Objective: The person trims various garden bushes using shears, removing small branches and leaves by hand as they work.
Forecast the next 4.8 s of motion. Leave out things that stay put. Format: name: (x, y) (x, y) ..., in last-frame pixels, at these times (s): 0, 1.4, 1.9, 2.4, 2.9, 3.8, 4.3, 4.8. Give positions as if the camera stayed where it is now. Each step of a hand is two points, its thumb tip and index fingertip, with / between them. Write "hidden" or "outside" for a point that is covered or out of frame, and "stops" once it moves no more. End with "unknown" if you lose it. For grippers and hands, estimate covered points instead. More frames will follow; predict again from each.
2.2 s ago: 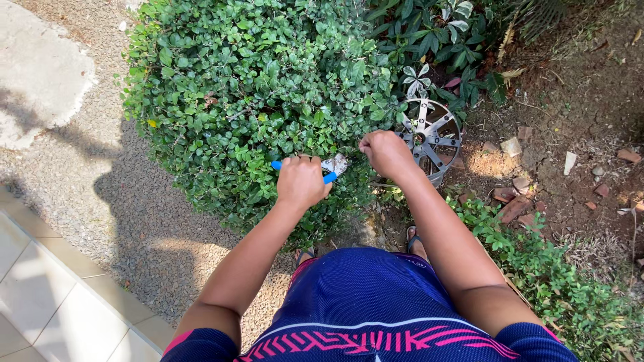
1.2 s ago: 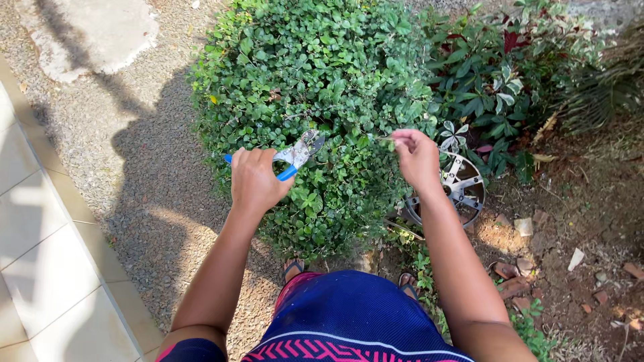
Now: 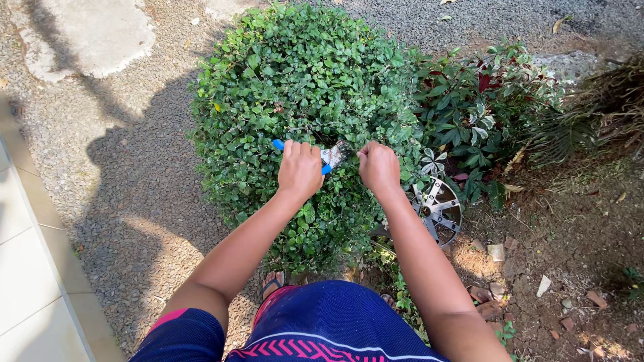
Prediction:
blue-handled pruning shears: (322, 158) (264, 162) (249, 179) (273, 159) (285, 149) (255, 178) (256, 187) (253, 207)
light green leafy sprig: (302, 213) (302, 213) (302, 213) (302, 213) (302, 213) (302, 213) (302, 213) (305, 180)
left hand: (317, 170)/(311, 157) (269, 175)/(252, 158) (250, 195)/(235, 178) (270, 175)/(261, 154) (287, 166)/(273, 152) (259, 194)/(245, 181) (258, 201)/(245, 187) (256, 222)/(242, 205)
right hand: (360, 153)/(365, 155) (326, 164)/(324, 158) (309, 147)/(307, 144) (321, 142)/(322, 140) (319, 144)/(320, 142) (361, 142)/(363, 135) (319, 193)/(320, 176) (319, 187)/(320, 182)

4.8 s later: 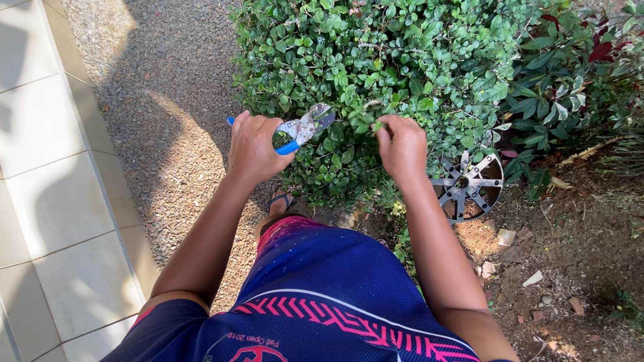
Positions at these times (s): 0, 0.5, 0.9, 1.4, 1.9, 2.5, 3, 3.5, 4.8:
blue-handled pruning shears: (293, 130) (346, 134) (377, 132) (342, 148) (305, 141) (331, 152) (355, 127) (359, 121) (361, 122)
light green leafy sprig: (360, 116) (416, 112) (419, 116) (386, 108) (383, 103) (420, 100) (413, 101) (410, 103) (454, 106)
left hand: (292, 148)/(281, 124) (339, 153)/(336, 125) (372, 154)/(369, 129) (338, 163)/(324, 147) (303, 160)/(293, 136) (324, 171)/(318, 148) (348, 149)/(342, 123) (350, 141)/(350, 114) (352, 141)/(352, 114)
right hand: (374, 129)/(377, 124) (437, 116)/(443, 115) (439, 133)/(442, 134) (452, 137)/(452, 133) (365, 140)/(384, 120) (439, 114)/(446, 114) (416, 118)/(426, 120) (411, 122)/(418, 122) (444, 139)/(451, 135)

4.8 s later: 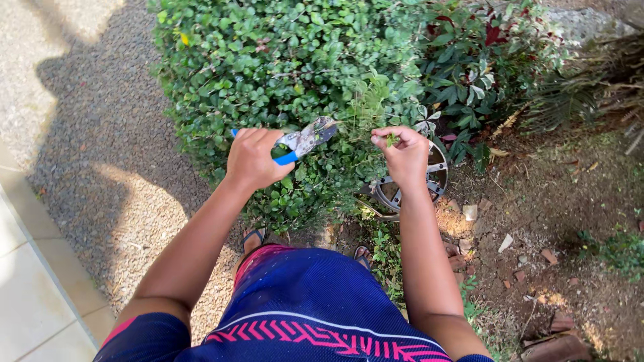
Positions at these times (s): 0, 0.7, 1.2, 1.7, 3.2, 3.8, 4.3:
blue-handled pruning shears: (293, 142) (332, 143) (299, 141) (308, 131) (348, 115) (325, 117) (286, 143)
light green leafy sprig: (370, 109) (404, 145) (472, 148) (435, 174) stops
left hand: (290, 160)/(282, 137) (326, 161)/(321, 134) (298, 159)/(287, 133) (306, 149)/(296, 123) (345, 132)/(337, 113) (322, 135)/(313, 112) (287, 160)/(275, 136)
right hand: (372, 139)/(377, 134) (407, 149)/(412, 139) (453, 147)/(451, 147) (387, 121)/(394, 108) (387, 114)/(388, 118) (433, 113)/(427, 117) (345, 155)/(343, 139)

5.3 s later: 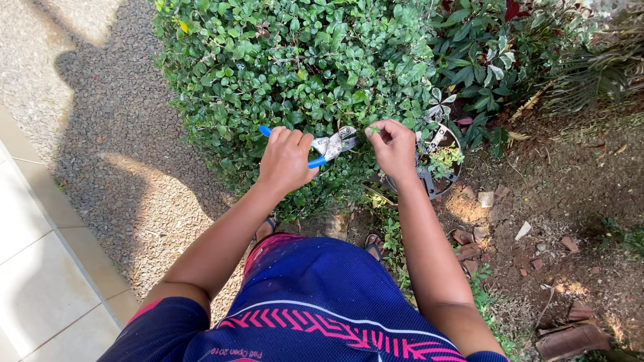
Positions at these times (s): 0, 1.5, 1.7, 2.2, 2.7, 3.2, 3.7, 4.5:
blue-handled pruning shears: (319, 146) (293, 131) (285, 128) (258, 117) (306, 137) (322, 135) (337, 122) (306, 100)
left hand: (315, 167)/(309, 140) (289, 152)/(282, 126) (280, 147)/(273, 121) (258, 139)/(242, 110) (301, 157)/(294, 128) (316, 154)/(311, 126) (330, 141)/(326, 112) (302, 119)/(294, 91)
right hand: (368, 130)/(371, 129) (354, 129)/(355, 112) (342, 127)/(344, 116) (388, 94)/(386, 86) (416, 130)/(424, 114) (400, 112)/(403, 112) (446, 116)/(460, 99) (362, 84)/(364, 81)

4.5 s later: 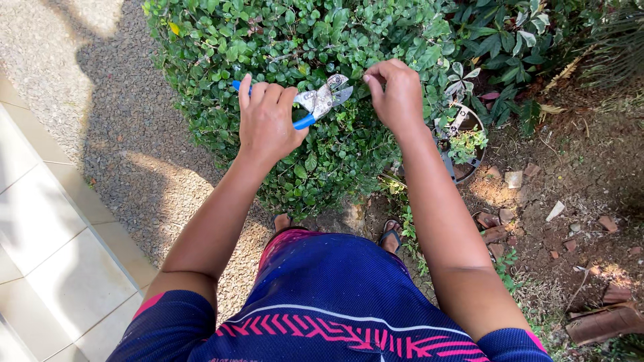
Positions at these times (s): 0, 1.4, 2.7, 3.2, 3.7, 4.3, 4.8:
blue-handled pruning shears: (307, 101) (262, 111) (256, 133) (259, 127) (264, 124) (298, 99) (296, 115)
left hand: (304, 121)/(293, 92) (264, 131)/(245, 107) (257, 154)/(240, 129) (259, 151)/(244, 126) (266, 145)/(250, 122) (300, 121)/(285, 101) (294, 133)/(278, 119)
right hand: (367, 77)/(370, 74) (399, 57)/(393, 41) (326, 80)/(326, 77) (306, 97)/(296, 85) (349, 67)/(354, 65) (342, 76)/(347, 73) (342, 80)/(346, 80)

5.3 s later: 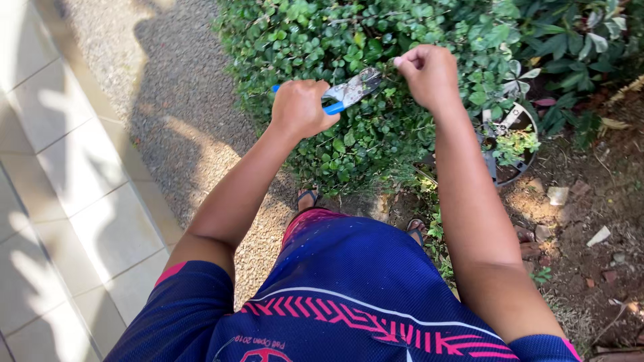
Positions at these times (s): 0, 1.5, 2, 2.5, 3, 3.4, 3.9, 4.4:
blue-handled pruning shears: (337, 96) (349, 81) (325, 97) (349, 97) (341, 91) (309, 72) (277, 85) (285, 103)
left hand: (333, 111)/(319, 97) (345, 102)/(336, 72) (320, 119)/(310, 90) (344, 118)/(334, 88) (337, 113)/(327, 84) (312, 96)/(296, 68) (282, 106)/(264, 83) (289, 124)/(271, 98)
right hand: (396, 62)/(404, 64) (417, 99)/(420, 85) (399, 84)/(400, 76) (452, 65)/(446, 56) (574, 49)/(526, 17) (404, 53)/(414, 25) (425, 48)/(422, 43) (345, 145)/(346, 134)

